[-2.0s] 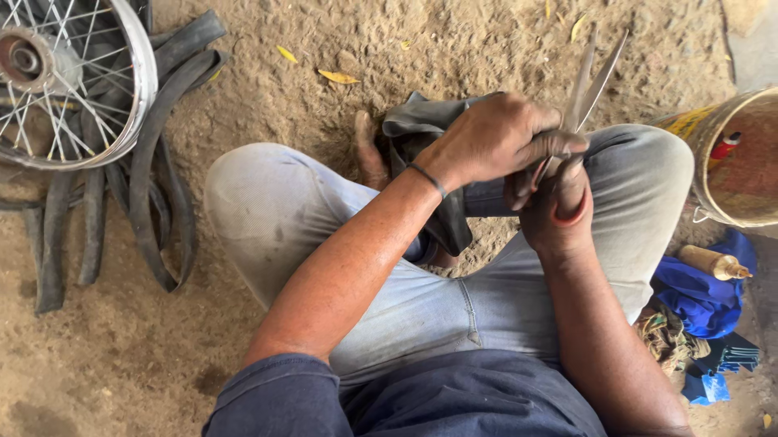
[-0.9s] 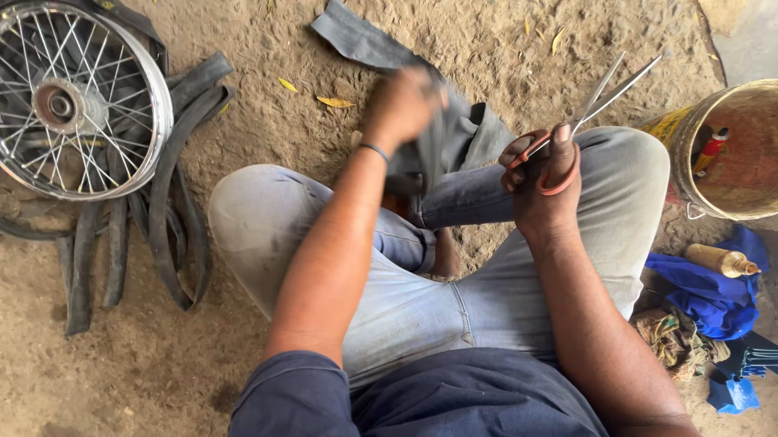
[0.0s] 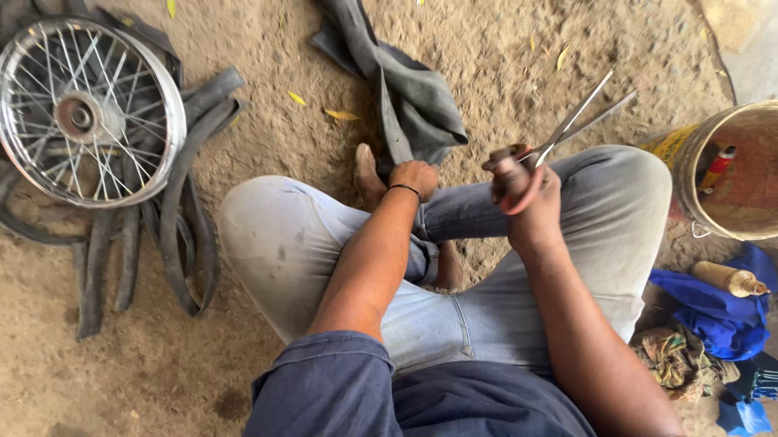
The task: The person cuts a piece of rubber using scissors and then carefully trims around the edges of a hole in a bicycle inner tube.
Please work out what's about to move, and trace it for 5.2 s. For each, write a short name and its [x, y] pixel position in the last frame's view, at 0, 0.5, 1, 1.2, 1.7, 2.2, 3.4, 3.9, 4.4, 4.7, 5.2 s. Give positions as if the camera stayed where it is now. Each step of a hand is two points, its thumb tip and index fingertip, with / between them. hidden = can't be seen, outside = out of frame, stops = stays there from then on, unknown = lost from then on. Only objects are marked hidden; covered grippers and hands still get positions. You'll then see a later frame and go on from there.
red-handled scissors: [546, 148] [498, 177] [465, 198] [537, 180] [571, 145] [462, 189] [482, 160] [469, 159] [480, 160] stops
dark gray rubber inner tube: [401, 91] [414, 104] [426, 123] [448, 125] [434, 94] [405, 55] [426, 68] [436, 50] [433, 60] [429, 62] [434, 68]
left hand: [423, 186]/[426, 184] [432, 189]/[433, 188] [459, 183]/[469, 176] [469, 154]/[454, 146] [457, 127]/[461, 123] [438, 94]/[437, 59] [461, 131]/[460, 70] [453, 126]/[468, 70] [464, 128]/[443, 67] [467, 128]/[447, 70] [468, 134]/[458, 72]
right hand: [504, 159]/[501, 153] [469, 203]/[476, 165] [453, 229]/[456, 208] [494, 193]/[497, 181] [523, 161]/[523, 163] [446, 218]/[440, 215] [459, 187]/[460, 187] [457, 191]/[467, 188] [455, 185]/[464, 189] [458, 184]/[466, 188] [457, 183]/[470, 190]

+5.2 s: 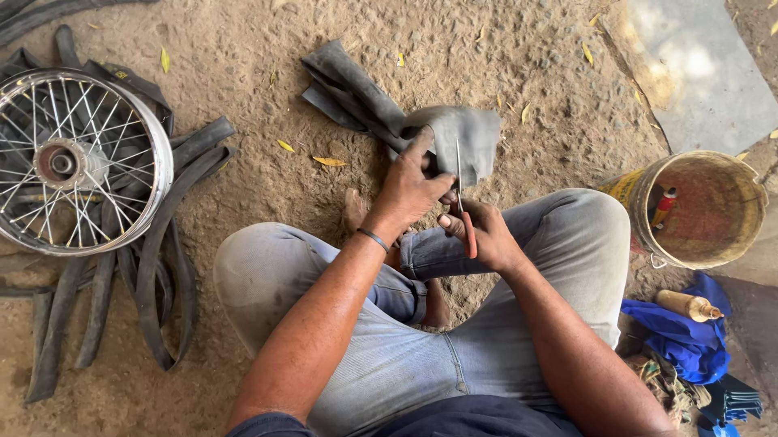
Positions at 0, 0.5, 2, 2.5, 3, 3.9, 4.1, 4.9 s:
red-handled scissors: [461, 199] [458, 198] [448, 214] [452, 205] [447, 202] [458, 192] [464, 195] [462, 199]
dark gray rubber inner tube: [416, 123] [411, 121] [417, 118] [410, 117] [407, 103] [412, 111] [413, 126] [410, 124]
left hand: [446, 177]/[435, 125] [444, 182]/[443, 140] [441, 166]/[431, 116] [432, 164]/[421, 113] [431, 161]/[419, 106] [446, 172]/[428, 117] [450, 182]/[438, 126] [451, 179]/[433, 117]
right hand: [438, 220]/[450, 227] [441, 220]/[451, 220] [437, 230]/[462, 191] [438, 229]/[443, 203] [441, 223]/[437, 189] [444, 214]/[442, 203] [441, 214]/[445, 201] [443, 217]/[450, 204]

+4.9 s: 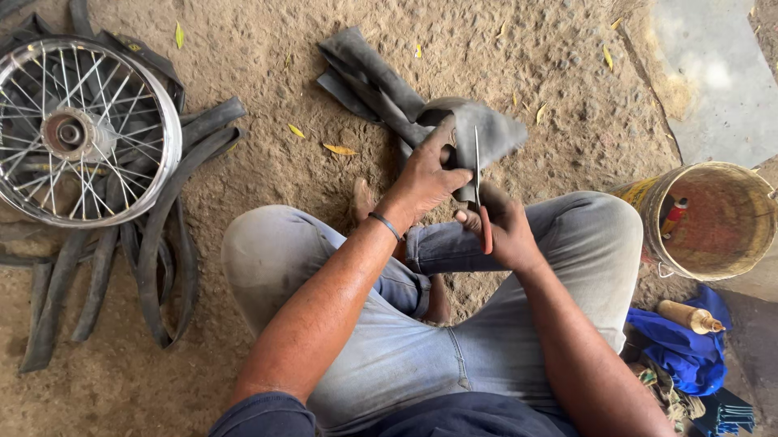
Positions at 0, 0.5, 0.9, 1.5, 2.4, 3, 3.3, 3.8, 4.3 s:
left hand: [469, 175]/[455, 110] [460, 171]/[467, 137] [468, 181]/[476, 137] [479, 174]/[480, 142] [459, 173]/[467, 148] [464, 183]/[468, 132] [462, 189]/[467, 150] [462, 180]/[468, 131] [464, 180]/[462, 131]
right hand: [457, 212]/[465, 200] [456, 217]/[461, 206] [455, 219]/[463, 207] [469, 219]/[472, 207] [444, 218]/[461, 212] [445, 224]/[461, 211] [447, 221]/[464, 207] [445, 224]/[457, 204] [452, 218]/[463, 198]

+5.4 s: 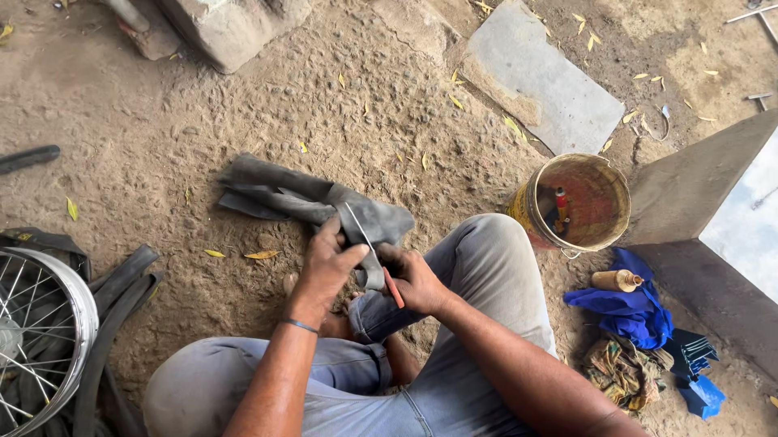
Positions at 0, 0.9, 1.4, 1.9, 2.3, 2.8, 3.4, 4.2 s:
dark gray rubber inner tube: [331, 204] [330, 199] [320, 202] [321, 206] [315, 209] [320, 204] [326, 208] [328, 209]
left hand: [363, 250]/[362, 222] [367, 245]/[343, 202] [366, 246]/[356, 207] [369, 247]/[355, 204] [360, 236]/[358, 212] [366, 244]/[356, 208] [360, 246]/[352, 211] [372, 256]/[365, 220]

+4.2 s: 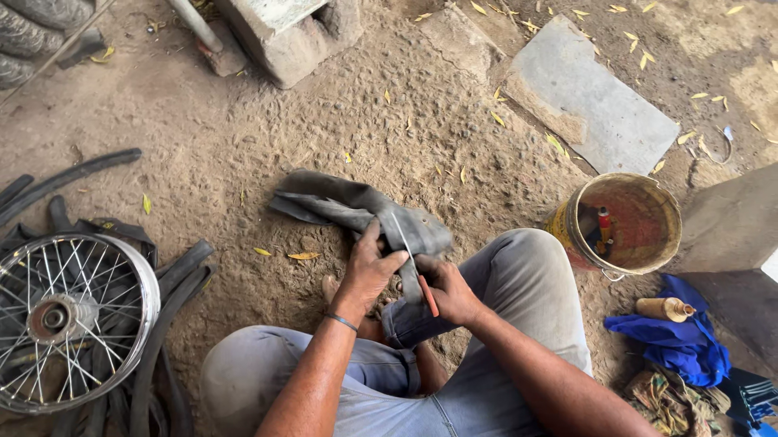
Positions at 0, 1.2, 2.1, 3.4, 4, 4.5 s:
red-handled scissors: [415, 266] [464, 247] [447, 254] [439, 259] [442, 258] [447, 252]
dark gray rubber inner tube: [367, 209] [404, 176] [387, 191] stops
left hand: [405, 255]/[400, 222] [462, 220]/[476, 187] [445, 229]/[456, 200] [436, 220]/[448, 197] [439, 225]/[439, 177] [439, 236]/[441, 193]
right hand: [418, 283]/[412, 276] [442, 262]/[446, 251] [434, 267]/[436, 265] [431, 267]/[426, 260] [438, 267]/[434, 265] [436, 265]/[434, 257]

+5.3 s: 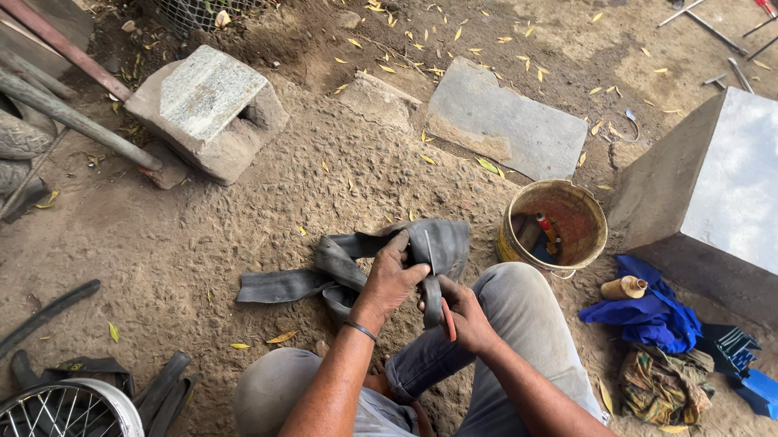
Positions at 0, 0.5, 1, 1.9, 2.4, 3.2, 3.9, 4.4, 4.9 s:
left hand: [425, 268]/[425, 236] [422, 268]/[422, 242] [418, 264]/[417, 229] [421, 268]/[418, 228] [425, 270]/[421, 229] [420, 266]/[415, 227] [416, 262]/[410, 226] [420, 267]/[412, 228] [415, 260]/[416, 232]

